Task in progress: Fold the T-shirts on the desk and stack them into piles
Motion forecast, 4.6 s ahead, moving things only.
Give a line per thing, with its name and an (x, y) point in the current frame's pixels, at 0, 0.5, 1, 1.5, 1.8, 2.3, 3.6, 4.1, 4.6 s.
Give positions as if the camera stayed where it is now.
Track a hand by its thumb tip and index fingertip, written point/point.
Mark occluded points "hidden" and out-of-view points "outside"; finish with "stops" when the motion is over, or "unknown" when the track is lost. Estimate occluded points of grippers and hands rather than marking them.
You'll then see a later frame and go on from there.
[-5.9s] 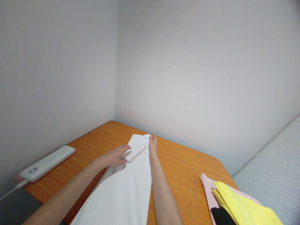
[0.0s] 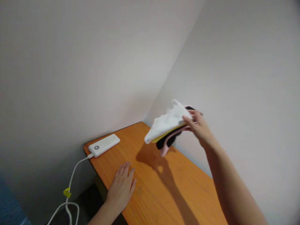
black T-shirt with white logo: hidden (141, 128) (138, 126) (154, 136) (198, 224) outside (162, 193) (146, 186) (131, 194)
left hand: (134, 180)/(135, 171) (126, 189)/(128, 178) (120, 181)/(123, 171) (118, 172)/(119, 164) (116, 163)/(119, 158) (131, 199)/(139, 193) (124, 112)/(129, 107) (145, 120)/(145, 117) (118, 130)/(119, 128)

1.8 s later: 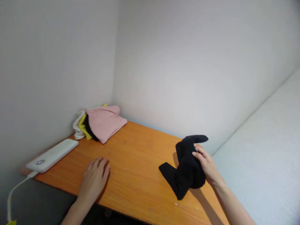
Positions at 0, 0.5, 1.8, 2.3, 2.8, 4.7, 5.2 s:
black T-shirt with white logo: (187, 167) (151, 209) (158, 160) (145, 166) (136, 182) (138, 178) (142, 175)
left hand: (110, 166)/(110, 161) (136, 183)/(141, 175) (95, 111)/(99, 105) (123, 113)/(121, 110) (97, 137)/(97, 134) (161, 200)/(156, 210) unknown
right hand: (190, 153)/(191, 155) (144, 201)/(147, 198) (292, 177)/(278, 156) (198, 133)/(197, 133) (159, 162)/(164, 154) (166, 126)/(166, 126) (135, 127)/(137, 126)

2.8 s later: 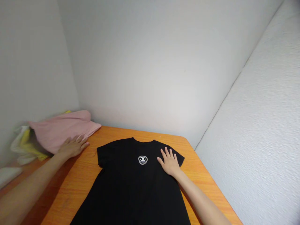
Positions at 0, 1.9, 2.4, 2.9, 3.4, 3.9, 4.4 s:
black T-shirt with white logo: (137, 184) (140, 178) (142, 176) (139, 177) (128, 174) (121, 177) (121, 183)
left hand: (88, 143)/(88, 141) (166, 191)/(162, 203) unknown
right hand: (158, 159)/(161, 151) (160, 123)/(160, 123) (130, 128)/(131, 128) (131, 138)/(132, 133) (121, 151)/(128, 140) (108, 166)/(116, 155) outside/(87, 222)

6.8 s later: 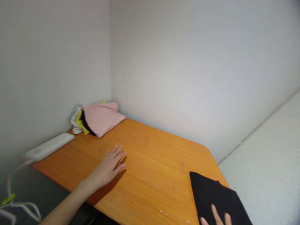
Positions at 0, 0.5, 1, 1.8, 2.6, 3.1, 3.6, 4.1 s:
pink T-shirt: (102, 117) (107, 118) (128, 167) (123, 170) (143, 164) (165, 141) (170, 172) (130, 218)
left hand: (123, 164)/(125, 153) (120, 132)/(118, 127) (108, 187)/(112, 186) (136, 179)/(130, 185) unknown

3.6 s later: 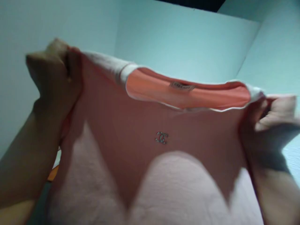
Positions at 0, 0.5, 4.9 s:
pink T-shirt: (157, 153) (127, 206) hidden
left hand: (74, 52)/(71, 59) (113, 145)/(111, 145) unknown
right hand: (257, 108)/(256, 102) (158, 156)/(160, 153) (122, 134)/(123, 133)

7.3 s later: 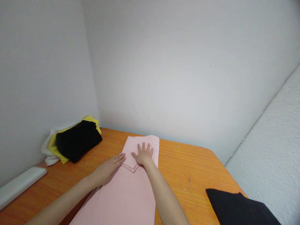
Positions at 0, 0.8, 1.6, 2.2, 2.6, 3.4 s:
pink T-shirt: (129, 187) (143, 189) (141, 222) (137, 205) (125, 224) (207, 215)
left hand: (111, 169)/(126, 159) (100, 206)/(99, 211) unknown
right hand: (132, 153)/(139, 145) (169, 191)/(166, 188) outside (173, 183)/(166, 181) outside outside

